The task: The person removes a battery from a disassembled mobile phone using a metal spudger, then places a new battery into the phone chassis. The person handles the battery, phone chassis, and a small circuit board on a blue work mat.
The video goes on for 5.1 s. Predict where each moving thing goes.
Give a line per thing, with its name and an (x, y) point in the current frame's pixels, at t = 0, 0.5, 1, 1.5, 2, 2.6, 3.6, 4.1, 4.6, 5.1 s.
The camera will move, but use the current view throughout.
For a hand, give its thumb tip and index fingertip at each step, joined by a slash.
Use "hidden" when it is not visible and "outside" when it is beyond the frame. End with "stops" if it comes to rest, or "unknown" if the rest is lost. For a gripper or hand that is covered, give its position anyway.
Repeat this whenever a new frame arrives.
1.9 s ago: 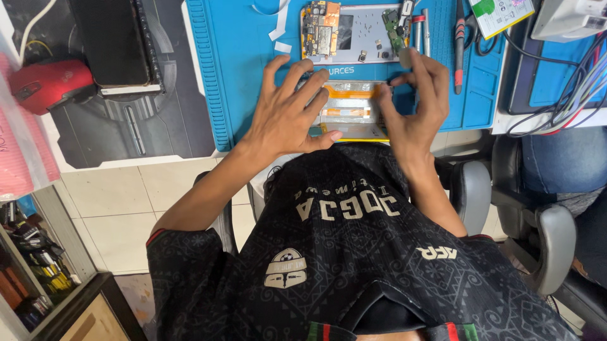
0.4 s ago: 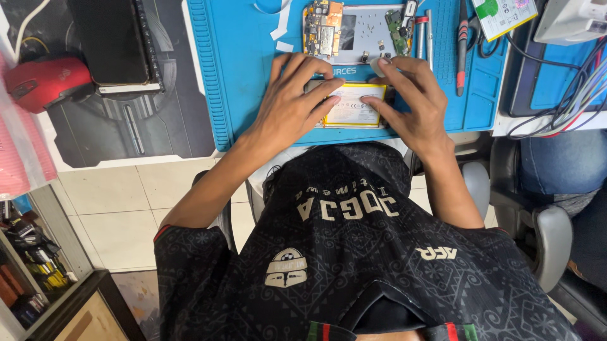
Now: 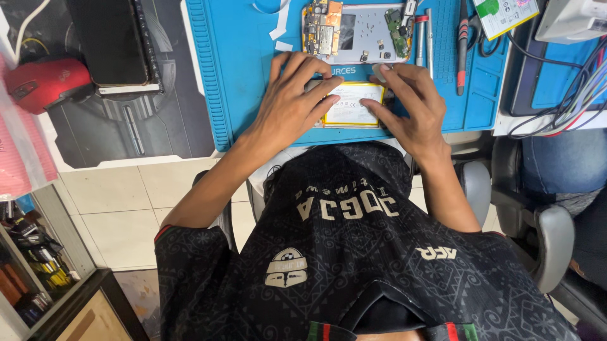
thin metal prying pick: (379, 72) (377, 73) (380, 74) (380, 79) (378, 85) (380, 87) (382, 89) (377, 82) stops
left hand: (334, 101)/(338, 81) (335, 100)/(338, 81) (334, 102)/(337, 84) (338, 141)/(337, 83) (340, 138)/(338, 86) (338, 141)/(329, 85) (337, 137)/(323, 88) (321, 103)/(323, 89) (327, 125)/(334, 88) (325, 135)/(335, 89)
right hand: (363, 102)/(382, 67) (363, 103)/(378, 70) (364, 106)/(383, 71) (358, 128)/(383, 78) (359, 136)/(382, 86) (359, 137)/(385, 86) (361, 140)/(386, 89) (358, 131)/(379, 81) (365, 129)/(375, 76) (364, 141)/(375, 80)

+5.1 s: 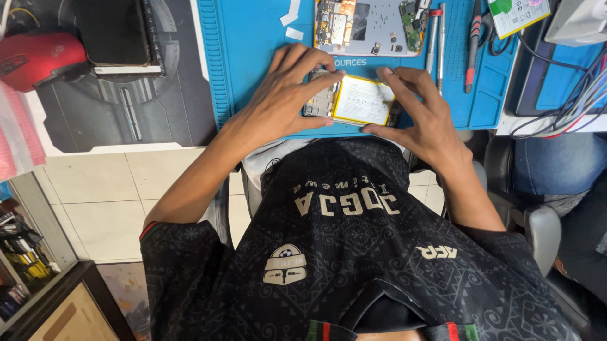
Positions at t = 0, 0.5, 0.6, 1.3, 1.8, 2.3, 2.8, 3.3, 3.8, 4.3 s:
thin metal prying pick: (382, 74) (385, 79) (387, 79) (383, 85) (382, 88) (379, 90) (358, 95) (356, 99) (357, 90) (355, 96)
left hand: (327, 128)/(340, 80) (326, 127)/(339, 82) (326, 128)/(340, 83) (326, 102)/(330, 84) (330, 90)/(324, 87) stops
right hand: (366, 135)/(382, 72) (368, 134)/(386, 78) (368, 133)/(388, 78) (370, 128)/(386, 81) (369, 129)/(386, 85) (369, 130)/(384, 86) (355, 128)/(361, 94) (354, 127)/(356, 100) (355, 127)/(359, 90) (356, 126)/(359, 98)

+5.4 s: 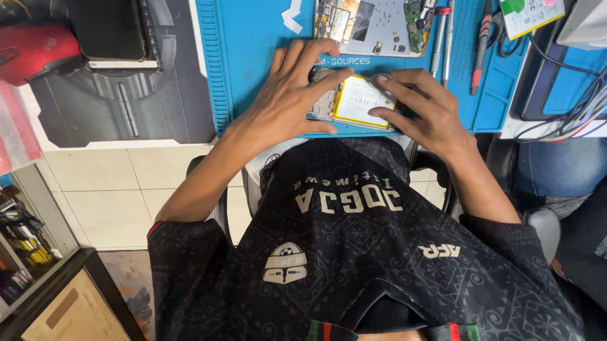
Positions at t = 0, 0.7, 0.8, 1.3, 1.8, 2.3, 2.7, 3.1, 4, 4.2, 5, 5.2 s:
yellow-edged white phone battery: (366, 102) (369, 104) (370, 104) (377, 115) (367, 129) (373, 109) (371, 108) (371, 108) (366, 100) stops
thin metal prying pick: (377, 82) (377, 83) (376, 78) (384, 98) (380, 131) (384, 87) (380, 80) (387, 68) (372, 78) (370, 77) (375, 81) (373, 83)
left hand: (330, 137)/(349, 74) (336, 129)/(349, 77) (336, 131)/(352, 77) (336, 131)/(357, 85) (331, 128)/(352, 104) (338, 132)/(337, 111) (338, 133)/(336, 110) (337, 131)/(358, 79) (336, 129)/(355, 74) (334, 132)/(347, 70) (335, 132)/(346, 73) (334, 132)/(348, 79)
right hand: (374, 114)/(381, 78) (378, 112)/(379, 77) (380, 108)/(381, 73) (384, 122)/(388, 93) (381, 145)/(387, 125) (389, 103)/(389, 79) (384, 101)/(383, 70) (383, 100)/(391, 58) (360, 123)/(373, 76) (361, 124)/(373, 75) (363, 122)/(379, 76) (364, 122)/(378, 79)

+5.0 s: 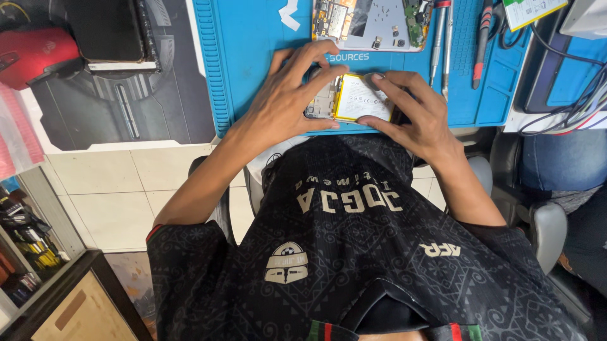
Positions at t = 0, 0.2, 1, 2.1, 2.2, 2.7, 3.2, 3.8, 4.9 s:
thin metal prying pick: (372, 81) (370, 83) (405, 87) (411, 82) (410, 80) (397, 87) (363, 97) (358, 103) (365, 91)
left hand: (333, 133)/(343, 73) (333, 133)/(345, 80) (331, 133)/(342, 76) (329, 129)/(339, 99) (330, 130)/(338, 105) (329, 126)/(333, 99) (333, 127)/(331, 107) (328, 112)/(337, 104) (335, 106)/(336, 78)
right hand: (362, 122)/(375, 76) (362, 122)/(374, 79) (369, 123)/(414, 84) (363, 122)/(415, 80) (362, 124)/(414, 83) (358, 125)/(400, 87) (339, 135)/(366, 97) (335, 138)/(362, 101) (349, 124)/(371, 88)

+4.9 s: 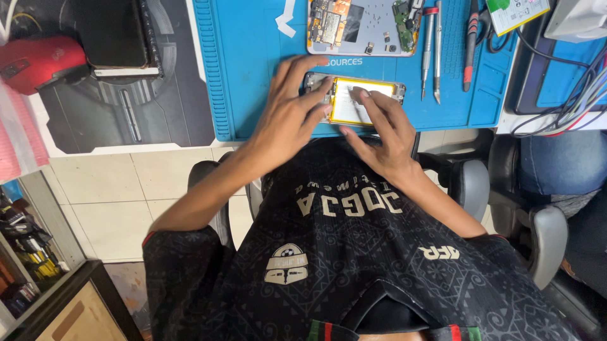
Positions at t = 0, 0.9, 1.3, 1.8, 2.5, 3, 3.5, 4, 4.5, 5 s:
thin metal prying pick: (358, 95) (358, 94) (360, 92) (370, 92) (462, 60) (470, 60) stops
red and grey tweezers: (470, 45) (470, 45) (470, 45) (470, 45) (469, 27) (478, 32) stops
left hand: (330, 110)/(330, 83) (332, 114)/(333, 82) (331, 115)/(333, 80) (332, 118)/(333, 86) (338, 127)/(343, 79) (336, 132)/(344, 88) (338, 134)/(349, 91) (339, 133)/(350, 90) (334, 133)/(340, 109) (333, 136)/(346, 111)
right hand: (343, 127)/(363, 92) (341, 127)/(360, 93) (344, 125)/(363, 91) (365, 114)/(377, 90) (460, 72)/(468, 51) (380, 125)/(400, 98) (374, 113)/(403, 98) (380, 113)/(407, 95) (378, 111)/(405, 87) (367, 126)/(383, 107)

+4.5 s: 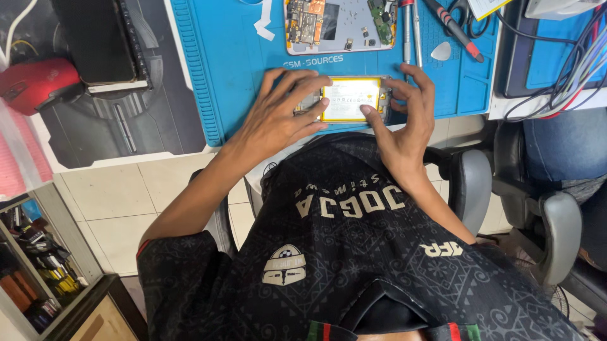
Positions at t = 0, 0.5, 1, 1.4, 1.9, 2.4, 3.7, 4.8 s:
small green circuit board: (381, 20) (381, 20) (381, 20) (381, 17) (373, 14) (346, 11) (361, 48) (346, 21)
left hand: (323, 133)/(327, 109) (322, 135)/(332, 110) (325, 132)/(333, 102) (334, 128)/(335, 81) (356, 55)/(351, 1) (345, 28)/(338, 10) (347, 53)/(358, 44) (345, 33)/(343, 11)
right hand: (365, 107)/(389, 82) (355, 124)/(368, 103) (374, 85)/(386, 75) (389, 35)/(397, 31) (385, 32)/(394, 26) (356, 39)/(368, 24) (375, 52)/(380, 39) (374, 11)/outside

